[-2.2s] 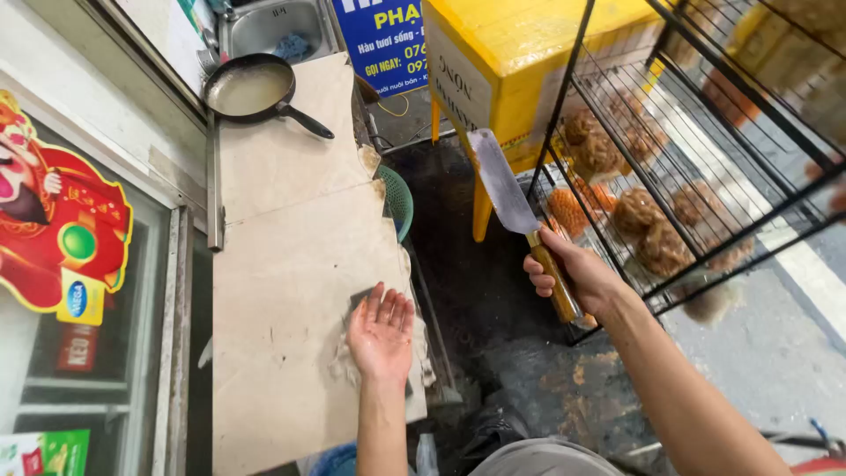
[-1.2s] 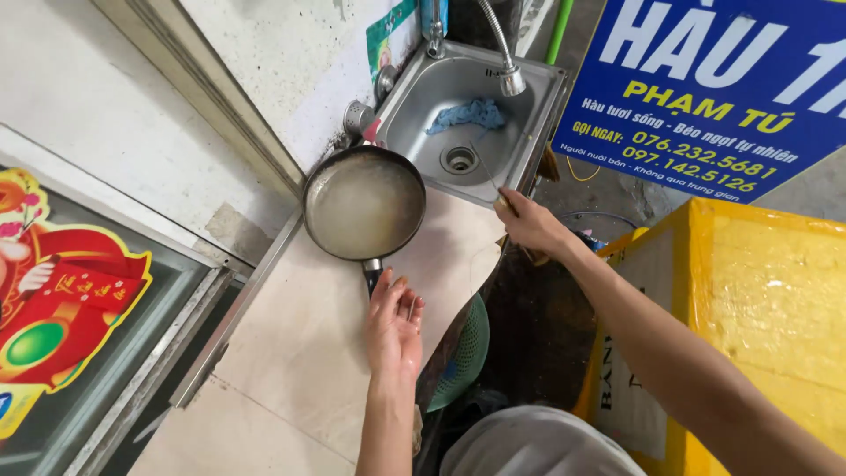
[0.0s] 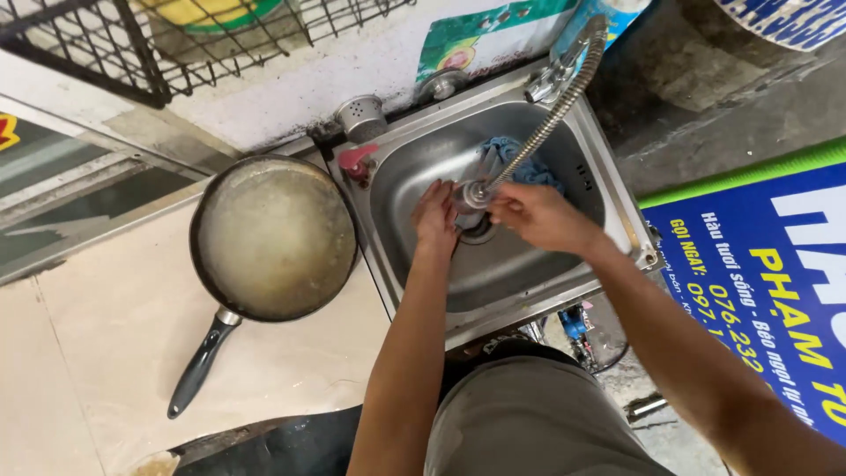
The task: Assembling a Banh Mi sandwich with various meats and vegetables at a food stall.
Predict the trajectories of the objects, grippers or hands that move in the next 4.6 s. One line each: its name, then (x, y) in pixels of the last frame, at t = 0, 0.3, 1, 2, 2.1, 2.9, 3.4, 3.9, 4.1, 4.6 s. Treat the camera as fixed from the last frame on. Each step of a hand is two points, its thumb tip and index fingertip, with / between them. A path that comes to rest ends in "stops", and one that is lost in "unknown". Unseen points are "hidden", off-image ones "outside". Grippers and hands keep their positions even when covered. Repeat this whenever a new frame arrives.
flexible metal faucet hose with spray head: (476, 194) (493, 205) (465, 175) (470, 185) (463, 177) (456, 209) stops
chrome faucet lever: (545, 85) (539, 84) (521, 78) stops
left hand: (441, 186)/(439, 179) (431, 202)/(451, 191) (437, 197)/(443, 198) (439, 203)/(444, 201) (442, 201)/(443, 200) (459, 194)/(468, 189) (458, 182)/(452, 179) (452, 191)/(461, 196) (451, 182)/(464, 188) (454, 174)/(479, 173)
right hand: (498, 208)/(494, 201) (527, 134)/(552, 71) (460, 179)/(458, 156) (466, 188)/(461, 160) (461, 184)/(457, 154) (455, 172)/(443, 175) (473, 206)/(466, 204) (494, 204)/(486, 201) (467, 204)/(453, 213) (454, 177)/(448, 192)

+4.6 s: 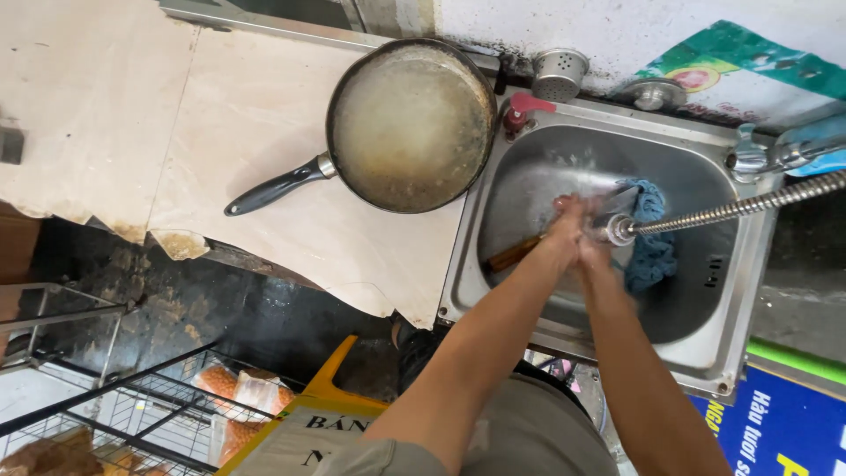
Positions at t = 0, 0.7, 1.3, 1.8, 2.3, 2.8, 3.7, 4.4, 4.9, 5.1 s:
cleaver with wooden handle: (571, 227) (558, 221) (545, 214) (520, 206) (520, 204) (528, 209) (532, 215) (556, 218) stops
blue dishcloth: (649, 238) (625, 201) (585, 208) (553, 214) (553, 201) (569, 185) (564, 183) (611, 197) stops
left hand: (580, 194)/(600, 210) (569, 233)/(567, 230) (515, 234)/(504, 229) (512, 262)/(498, 270) (512, 238)/(502, 256) (508, 238)/(501, 247) (505, 258)/(518, 232) (516, 255)/(521, 252) (602, 276)/(608, 269) (633, 273)/(638, 264)
right hand: (579, 196)/(561, 206) (612, 209)/(610, 200) unknown

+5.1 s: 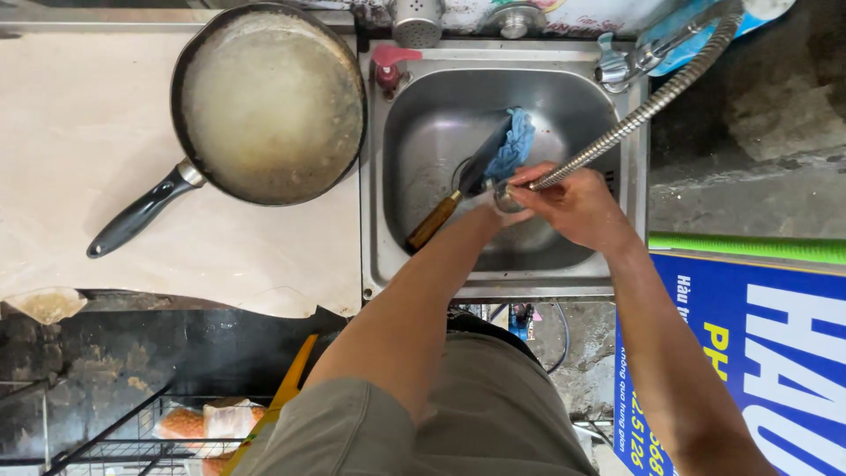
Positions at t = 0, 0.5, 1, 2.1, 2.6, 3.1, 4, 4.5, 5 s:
cleaver with wooden handle: (469, 178) (469, 178) (473, 181) (443, 186) (413, 203) outside outside outside outside
flexible metal faucet hose with spray head: (510, 194) (516, 175) (518, 149) (519, 183) (519, 183) hidden hidden hidden hidden
chrome faucet lever: (611, 63) (611, 63) (611, 63) (616, 57) (618, 82) hidden hidden hidden hidden
left hand: (550, 212)/(553, 202) (510, 169)/(514, 175) (451, 225)/(436, 199) (431, 236)/(397, 242) (382, 256)/(361, 243) outside outside outside outside
right hand: (521, 196)/(516, 184) (522, 176)/(519, 162) (509, 158)/(508, 142) (587, 60)/(592, 39) (599, 113)/(601, 77) unknown

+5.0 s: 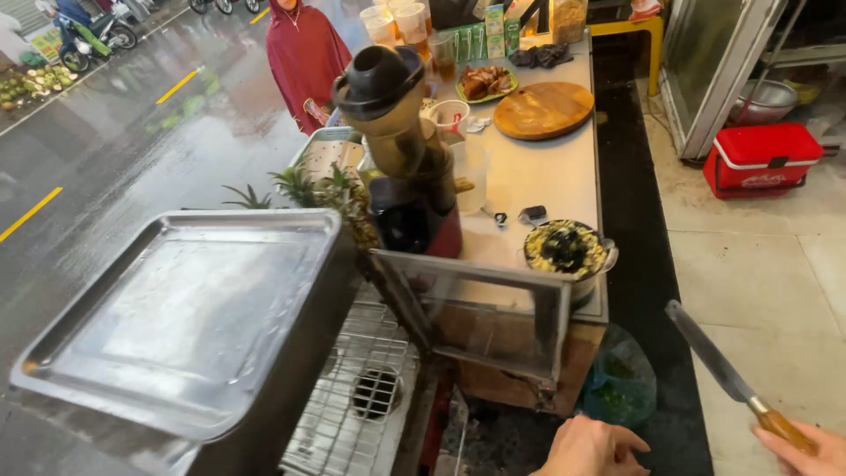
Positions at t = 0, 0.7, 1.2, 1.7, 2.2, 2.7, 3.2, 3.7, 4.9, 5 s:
cleaver with wooden handle: (738, 386) (728, 181) (677, 95) (558, 95) (539, 107) stops
dark patterned rag: (539, 57) (539, 57) (539, 57) (539, 57) (539, 57) (539, 57) (540, 53) (564, 52) stops
green woven tray of sliced roast meat: (485, 83) (485, 83) (485, 83) (485, 83) (485, 83) (485, 83) (485, 83) (485, 83) (522, 41) (545, 29)
left hand: (632, 465)/(634, 451) (751, 214)/(746, 200) (711, 89)/(700, 88) (631, 60)/(619, 64) (564, 51)/(559, 59) (510, 67)/(507, 75) (504, 30)/(496, 36) (554, 16)/(556, 15) (505, 33)/(510, 45) (522, 34)/(528, 46)
right hand: (759, 434)/(766, 428) (770, 187)/(764, 192) (725, 79)/(717, 77) (611, 59)/(599, 51) (583, 42)/(569, 47) (568, 42)/(561, 45) (549, 26)/(541, 20) outside/(545, 3) (548, 11)/(535, 21) outside/(558, 7)

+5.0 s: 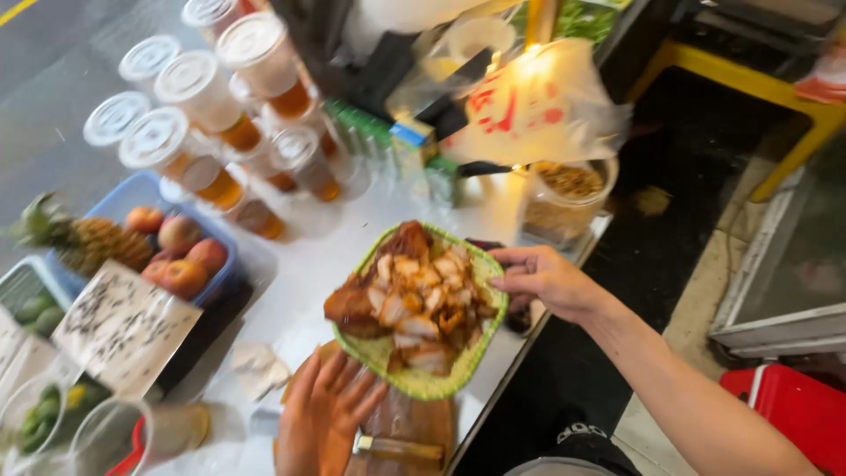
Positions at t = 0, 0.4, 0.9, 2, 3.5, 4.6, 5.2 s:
green woven tray of sliced roast meat: (418, 308) (703, 290) (786, 93) outside outside stops
left hand: (314, 356)/(357, 342) (568, 329)/(591, 318) (798, 118)/(755, 106) outside outside outside outside
right hand: (499, 277)/(482, 257) (828, 261)/(776, 238) outside outside outside outside outside

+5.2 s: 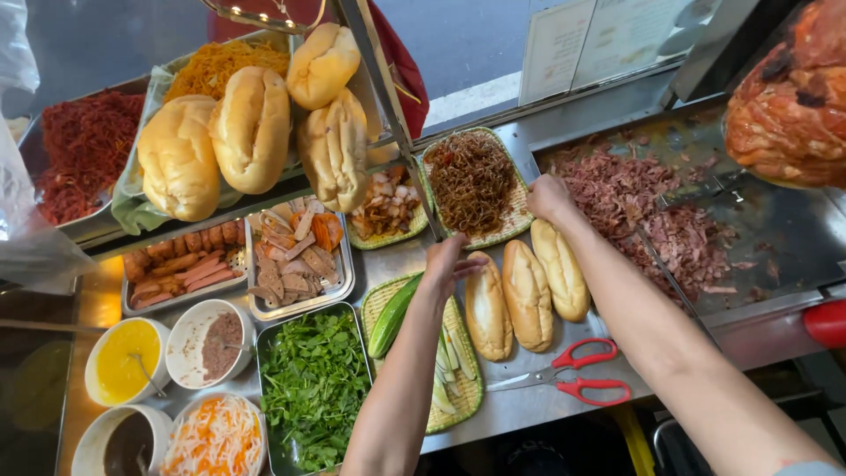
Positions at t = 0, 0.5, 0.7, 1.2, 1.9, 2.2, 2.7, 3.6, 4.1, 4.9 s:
left hand: (462, 238)/(466, 244) (464, 234)/(463, 236) (463, 237)/(466, 239) (381, 247)/(382, 251) (390, 243)/(389, 242) (390, 246)/(392, 244) (391, 242)/(394, 241) outside/(294, 464) outside outside
right hand: (529, 198)/(525, 195) (533, 208)/(542, 203) (534, 206)/(540, 203) (530, 200)/(537, 183) (540, 203)/(541, 188) (543, 204)/(538, 195) (530, 205)/(527, 185) (528, 207)/(529, 187) outside outside

